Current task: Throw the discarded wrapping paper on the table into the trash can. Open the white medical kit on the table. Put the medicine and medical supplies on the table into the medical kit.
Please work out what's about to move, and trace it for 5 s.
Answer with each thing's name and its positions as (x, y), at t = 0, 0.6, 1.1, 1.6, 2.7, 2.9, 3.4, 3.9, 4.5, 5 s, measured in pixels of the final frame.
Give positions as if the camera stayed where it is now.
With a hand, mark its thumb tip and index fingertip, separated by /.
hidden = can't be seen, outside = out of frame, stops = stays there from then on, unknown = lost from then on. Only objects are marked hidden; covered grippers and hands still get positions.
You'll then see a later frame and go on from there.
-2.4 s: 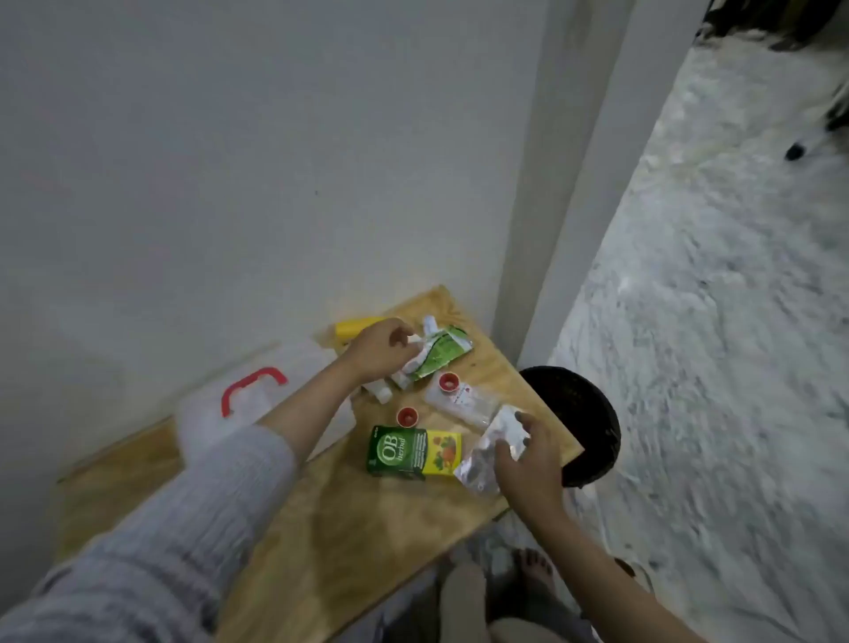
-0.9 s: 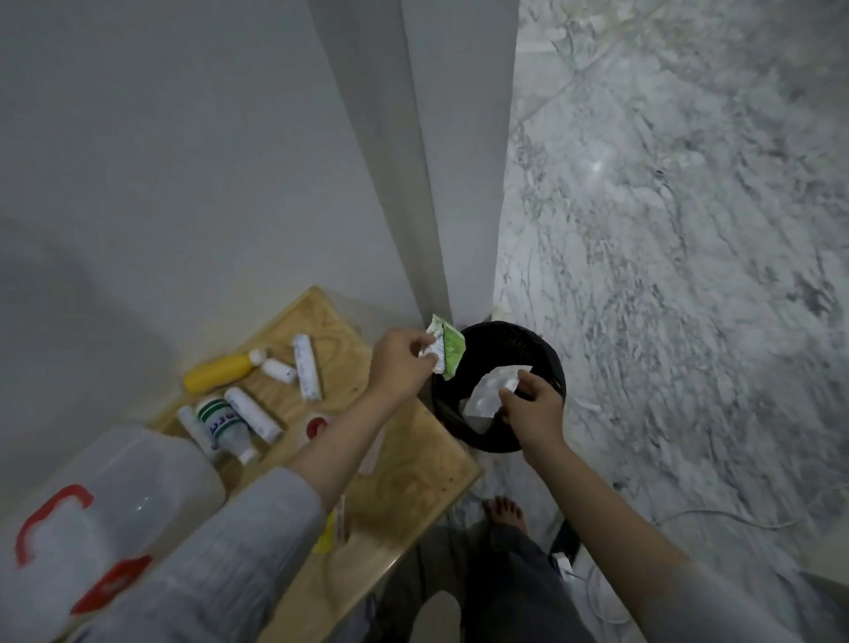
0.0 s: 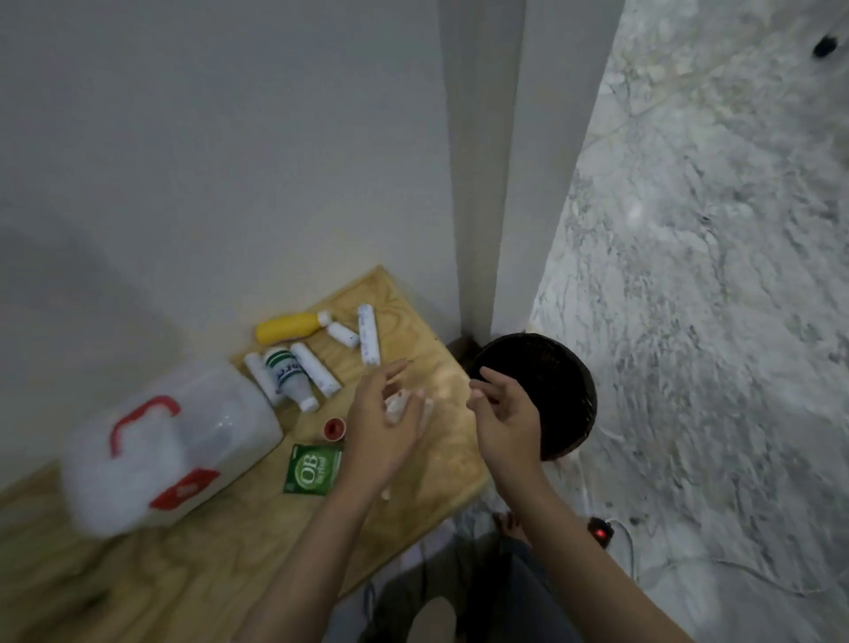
white medical kit with clear lid and red latch: (170, 447) (170, 447) (178, 452) (180, 454) (161, 445) (170, 432) stops
white bottle with green label: (289, 377) (289, 377) (289, 377) (289, 377) (289, 377) (289, 377) (289, 377) (292, 380) (232, 388) (195, 447)
left hand: (420, 386)/(410, 358) (157, 532)/(80, 501) (170, 505)/(89, 501) (169, 508)/(93, 496) (159, 494)/(29, 512) (159, 494)/(39, 507) (163, 486)/(60, 493) (163, 486)/(64, 494) (163, 482)/(70, 489) (165, 482)/(71, 488)
right hand: (477, 390)/(479, 369) (189, 505)/(160, 482) (204, 488)/(173, 477) (205, 494)/(183, 471) (48, 356)/(51, 352) (73, 332)/(63, 324) (231, 368)/(224, 363) (298, 404)/(305, 391) (252, 386)/(246, 371) (189, 447)/(183, 431)

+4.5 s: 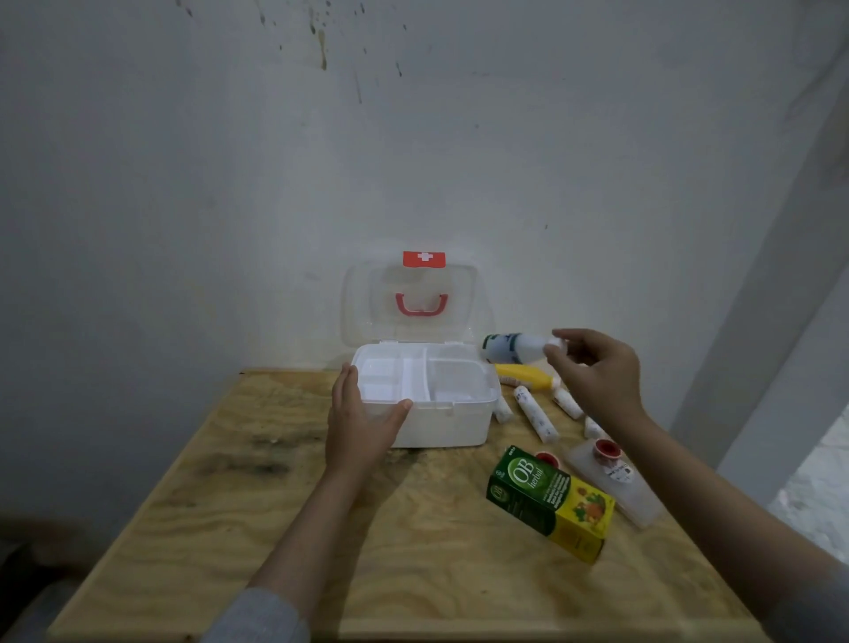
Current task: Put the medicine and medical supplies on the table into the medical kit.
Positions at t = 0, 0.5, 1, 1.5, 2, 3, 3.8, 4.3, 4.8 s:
white bottle with green label: (520, 349) (446, 387) stops
green and yellow medicine box: (550, 502) (550, 502) (550, 502) (551, 500) (532, 349) (451, 389) (449, 386) (433, 385) (433, 385)
left hand: (407, 398)/(349, 362) (408, 399)/(351, 361) (406, 398)/(350, 362) (406, 398)/(349, 363) (402, 391)/(346, 360) (403, 390)/(361, 352) stops
right hand: (551, 347)/(552, 334) (453, 378)/(452, 367) (539, 473)/(539, 435) (569, 529)/(573, 502) (553, 363)/(555, 339) (462, 373)/(464, 369) (435, 334)/(449, 369) (452, 319)/(445, 355) (563, 402)/(571, 401)

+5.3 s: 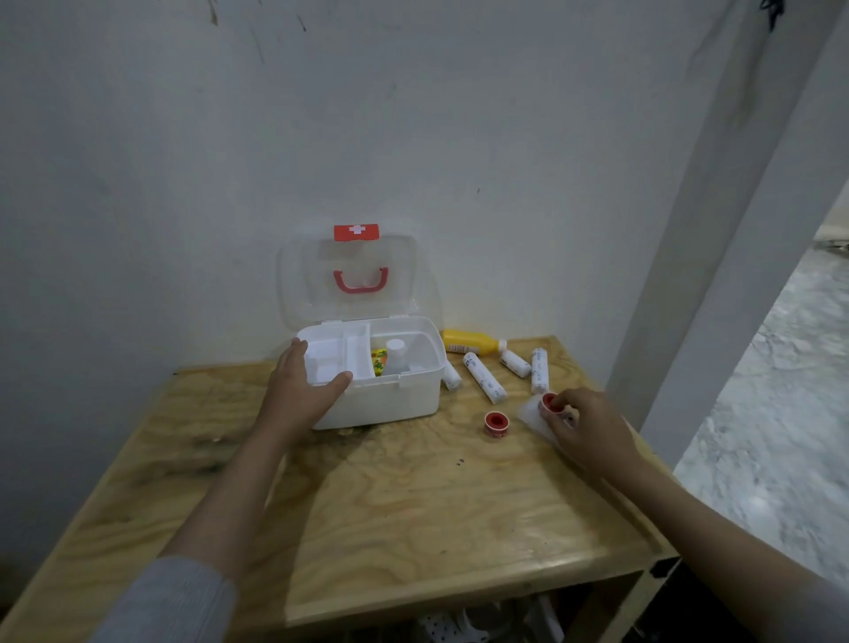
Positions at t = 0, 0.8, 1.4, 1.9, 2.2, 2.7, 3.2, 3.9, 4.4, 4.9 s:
red and white tape roll: (552, 404) (498, 432) (491, 434) (476, 399) (371, 331) (312, 351) stops
red and white tape roll: (496, 424) (496, 424) (484, 414) (471, 378) (368, 309) (345, 327) (328, 341) stops
clear plastic packet with label: (536, 415) (536, 415) (536, 415) (536, 415) (536, 415) (536, 415) (536, 415) (554, 425) (484, 322) (381, 331)
right hand: (543, 408)/(550, 411) (487, 443)/(496, 422) (489, 425)/(486, 414) (475, 390)/(476, 386) (368, 320)/(374, 313) (307, 341)/(328, 346) (403, 321)/(409, 323) (556, 445)/(565, 423) (493, 337)/(497, 313) (400, 344)/(400, 327)

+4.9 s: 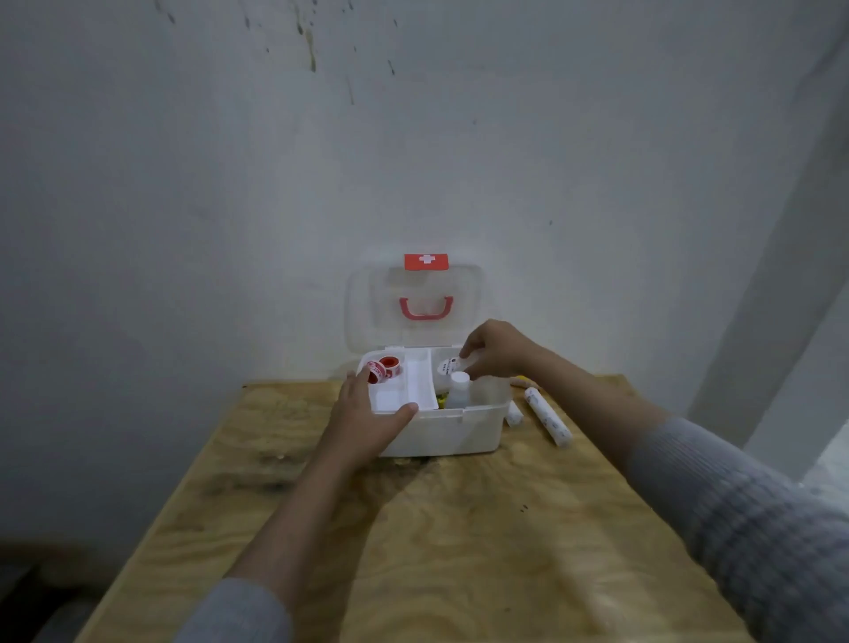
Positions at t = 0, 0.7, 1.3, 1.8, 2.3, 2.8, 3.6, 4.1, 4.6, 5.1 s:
pair of wrapped white gauze rolls: (548, 416) (548, 416) (548, 416) (548, 416) (548, 416) (548, 416) (584, 409) (604, 404) (529, 332) (484, 378)
right hand: (463, 376)/(463, 358) (464, 374)/(450, 364) (392, 340)/(396, 335) (376, 377)/(385, 377) (371, 377)/(376, 376) (482, 342)/(477, 336) (568, 439)/(569, 425) (603, 429)/(606, 415) (543, 355)/(547, 343) (489, 376)/(479, 366)

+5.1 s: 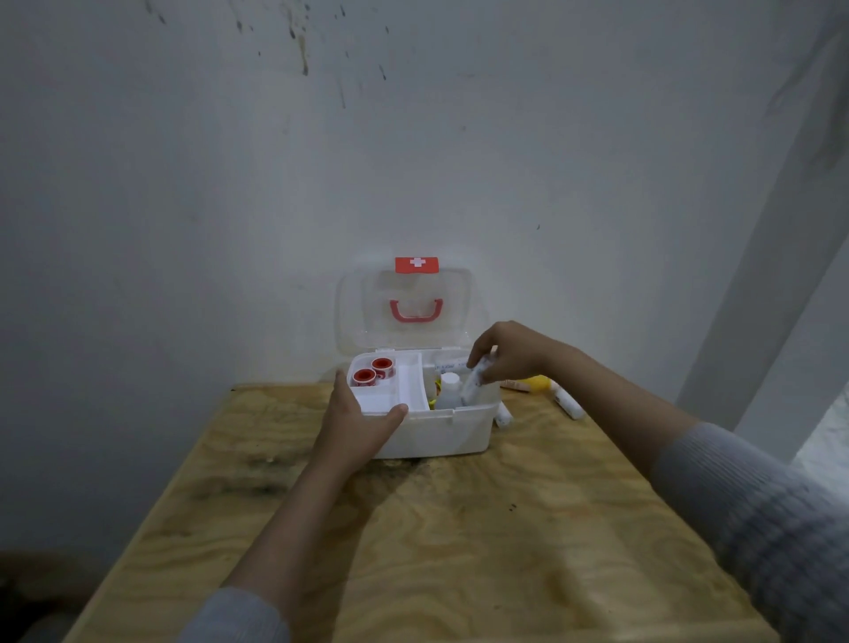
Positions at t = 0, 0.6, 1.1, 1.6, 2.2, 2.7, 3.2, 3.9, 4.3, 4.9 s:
long white gauze roll: (503, 414) (503, 414) (503, 414) (501, 410) (526, 346) (410, 377) stops
short white gauze roll: (568, 402) (568, 402) (568, 402) (568, 402) (568, 402) (568, 402) (565, 393) (571, 389) (424, 357) (375, 402)
right hand: (479, 377)/(469, 367) (475, 373)/(460, 362) (490, 360)/(485, 347) (500, 417)/(500, 407) (535, 377)/(541, 361) (416, 379)/(416, 372) (552, 388)/(559, 378) (570, 397)/(574, 396) (433, 362)/(433, 349) (481, 343)/(479, 341)

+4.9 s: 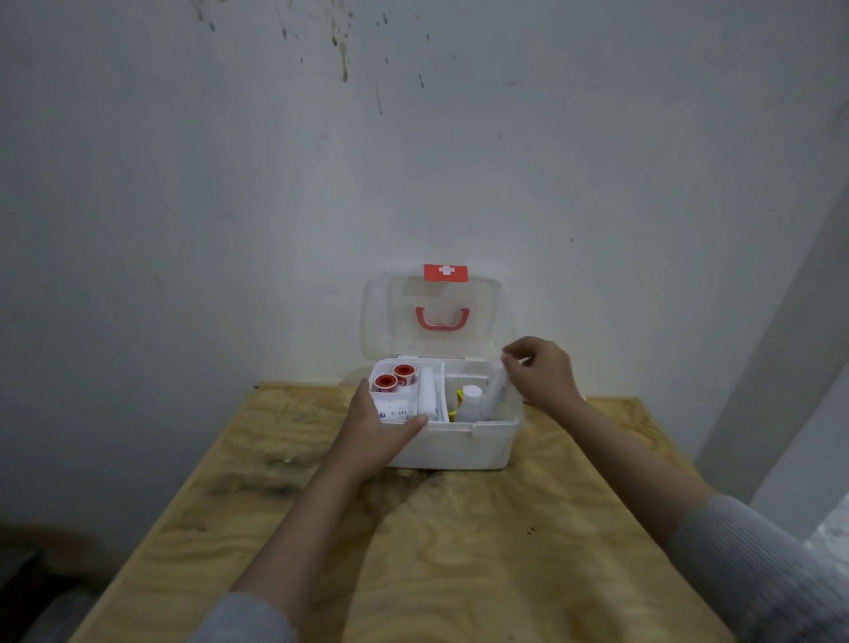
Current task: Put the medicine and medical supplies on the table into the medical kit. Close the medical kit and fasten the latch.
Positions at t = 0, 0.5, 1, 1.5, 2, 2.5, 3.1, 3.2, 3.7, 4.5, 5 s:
white medical kit with clear lid and red latch: (443, 388) (443, 388) (443, 388) (443, 388) (443, 388) (443, 388) (445, 395) (444, 400) (440, 412) (438, 413) (438, 399)
yellow bottle with white cap: (549, 396) (547, 396) (567, 402) (517, 390) (495, 408) (496, 407) (496, 407) (496, 407) hidden hidden hidden
left hand: (428, 415)/(383, 373) (427, 413)/(382, 370) (426, 413)/(382, 369) (428, 414)/(383, 372) (428, 412)/(383, 372) (430, 414)/(381, 372) (428, 415)/(382, 372) (427, 414)/(365, 369) (412, 421)/(379, 366) (406, 417)/(388, 375) (409, 401)/(391, 366)
right hand: (506, 356)/(503, 354) (562, 416)/(564, 404) (593, 406)/(595, 391) (537, 379)/(534, 355) (496, 394)/(494, 370) (456, 299)/(452, 263) (467, 296)/(462, 285) (470, 323)/(464, 313) (454, 415)/(459, 399) (449, 425)/(459, 392) (447, 410)/(457, 383)

